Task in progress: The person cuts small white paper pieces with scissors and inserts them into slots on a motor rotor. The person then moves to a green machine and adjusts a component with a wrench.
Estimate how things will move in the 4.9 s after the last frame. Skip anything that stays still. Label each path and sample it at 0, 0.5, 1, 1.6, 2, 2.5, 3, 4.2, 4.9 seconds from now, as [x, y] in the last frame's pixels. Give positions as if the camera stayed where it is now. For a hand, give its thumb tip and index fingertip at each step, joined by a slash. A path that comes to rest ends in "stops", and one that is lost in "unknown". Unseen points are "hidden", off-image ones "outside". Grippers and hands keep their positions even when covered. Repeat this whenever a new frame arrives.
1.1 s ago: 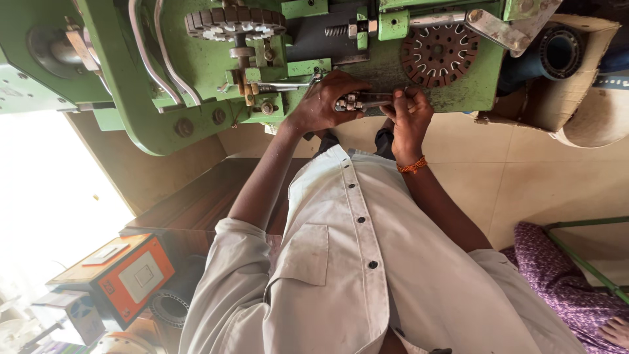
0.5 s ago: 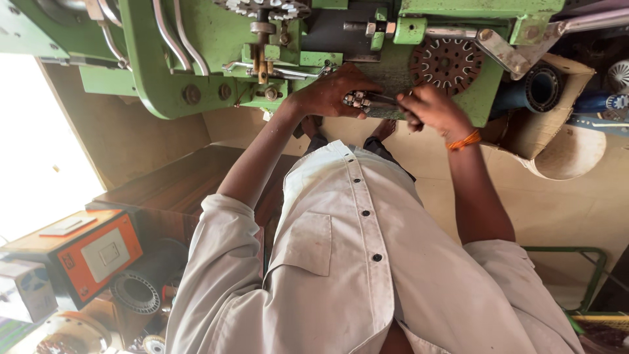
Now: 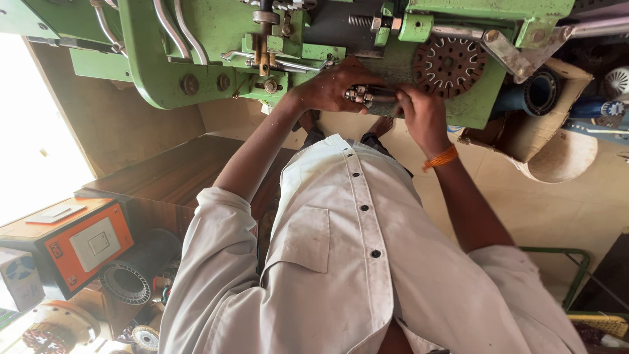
metal spindle assembly with round base: [361, 94] [359, 91] [359, 93] [357, 94] [355, 93] [361, 95] [368, 97] [383, 89] [385, 85]
L-shaped Allen key: [386, 89] [434, 70] [394, 89] [394, 89] [394, 89] [394, 89] hidden hidden hidden
left hand: [364, 115]/[384, 81] [369, 108]/[387, 66] [369, 77]/[373, 74] [370, 77]/[370, 79] [376, 84]/[366, 78] [370, 96]/[369, 93] [370, 100]/[377, 87] [395, 84]/[395, 74] [405, 70]/[395, 55]
right hand: [398, 97]/[399, 94] [441, 77]/[440, 68] [375, 113]/[370, 112] [366, 102]/[364, 103] [365, 106]/[362, 108] [395, 81]/[408, 66] [409, 80]/[412, 75] [388, 92]/[390, 84] [402, 128]/[394, 119]

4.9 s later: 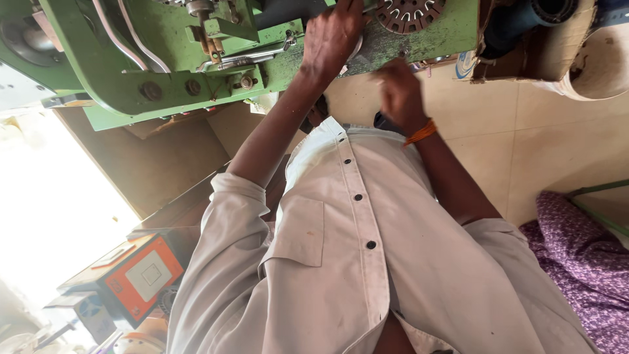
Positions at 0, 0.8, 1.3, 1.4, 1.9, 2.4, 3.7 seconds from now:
metal spindle assembly with round base: [355, 41] [351, 42] [350, 60] [350, 58] [351, 56] [351, 58] [359, 19]
L-shaped Allen key: hidden [385, 44] [389, 64] [394, 65] hidden hidden hidden
left hand: [371, 17]/[354, 5] [363, 43]/[349, 24] [353, 71]/[351, 42] [351, 75]/[346, 40] [363, 72]/[354, 39] [361, 70]/[351, 43] [366, 38]/[360, 5]
right hand: [388, 80]/[373, 72] [378, 71]/[382, 49] [384, 63]/[384, 45] [386, 59]/[388, 46] [409, 30]/[410, 24] [402, 22]/[404, 5] [367, 9]/[370, 4]

